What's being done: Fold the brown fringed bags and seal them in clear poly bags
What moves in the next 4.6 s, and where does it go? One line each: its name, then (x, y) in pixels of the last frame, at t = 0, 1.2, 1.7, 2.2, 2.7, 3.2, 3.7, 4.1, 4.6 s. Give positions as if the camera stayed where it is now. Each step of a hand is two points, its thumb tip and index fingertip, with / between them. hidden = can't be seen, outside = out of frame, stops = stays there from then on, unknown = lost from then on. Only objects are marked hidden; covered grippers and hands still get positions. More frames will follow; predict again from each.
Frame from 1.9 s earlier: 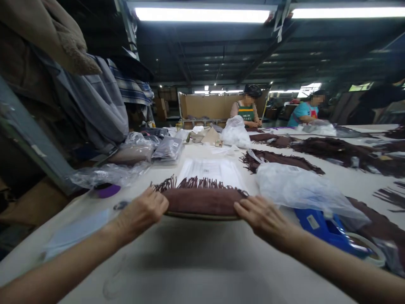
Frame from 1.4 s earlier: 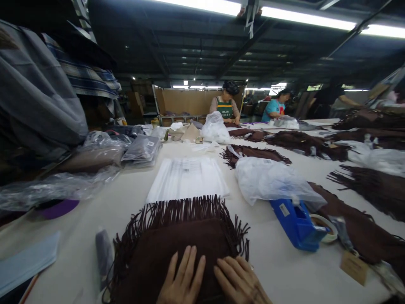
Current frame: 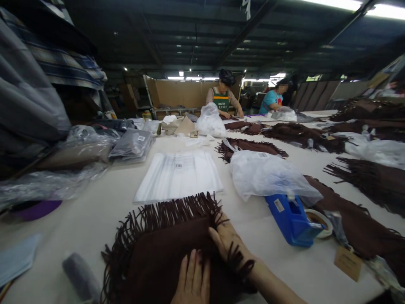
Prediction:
brown fringed bag: (174, 258) (170, 261) (169, 252) (180, 248) (188, 254) (188, 257) (189, 253) stops
left hand: (200, 284)/(206, 263) outside (122, 285)/(141, 277) (159, 276)/(154, 241) (181, 303)/(173, 243) outside/(164, 245) outside/(170, 234) outside/(172, 231) (191, 296)/(171, 230)

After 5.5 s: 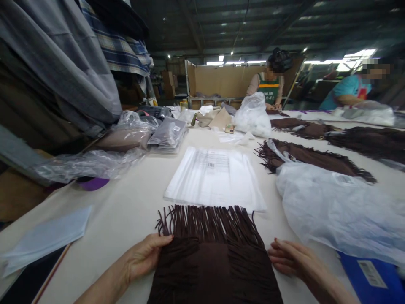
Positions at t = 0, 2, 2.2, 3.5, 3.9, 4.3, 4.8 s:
brown fringed bag: (214, 266) (233, 243) (233, 243) (220, 271) (222, 217) stops
right hand: (273, 240)/(270, 247) outside outside (257, 245)/(251, 234) (221, 190)/(220, 191) (228, 186)/(229, 191) (232, 194)/(232, 196)

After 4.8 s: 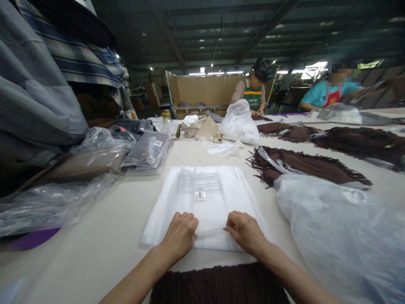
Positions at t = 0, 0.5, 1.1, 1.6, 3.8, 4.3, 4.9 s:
brown fringed bag: (218, 286) (218, 286) (218, 286) (218, 286) hidden outside hidden
clear poly bag with barcode: (202, 205) (205, 207) (205, 208) (204, 210) hidden outside outside
left hand: (195, 232)/(196, 231) (194, 226)/(194, 234) (151, 231)/(150, 237) (155, 241)/(154, 244) unknown
right hand: (228, 227)/(229, 230) (227, 231)/(234, 234) (267, 236)/(263, 232) (267, 237)/(269, 240) unknown

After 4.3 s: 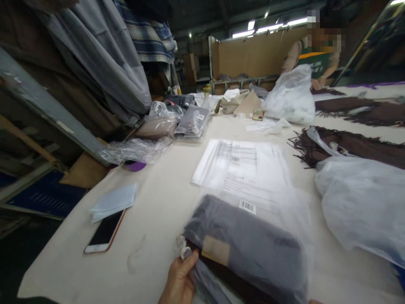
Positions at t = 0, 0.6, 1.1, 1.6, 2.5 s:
brown fringed bag: (246, 249) (221, 264) (199, 254) (202, 258) (248, 258)
clear poly bag with barcode: (250, 232) (247, 231) (229, 222) (228, 232) (240, 231)
left hand: (198, 250)/(194, 238) (207, 254)/(204, 241) (207, 257)/(204, 241) (203, 236)/(199, 234) (228, 250)/(227, 242)

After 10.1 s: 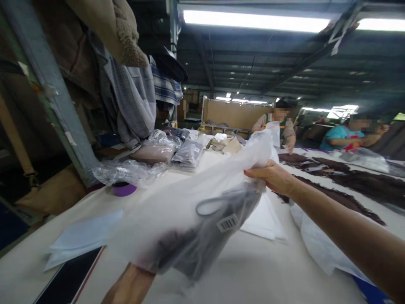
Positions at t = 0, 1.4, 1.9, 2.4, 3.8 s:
brown fringed bag: (206, 230) (236, 257) (236, 257) hidden (247, 278)
clear poly bag with barcode: (196, 215) hidden hidden outside outside
right hand: (244, 174)/(240, 171) outside unknown

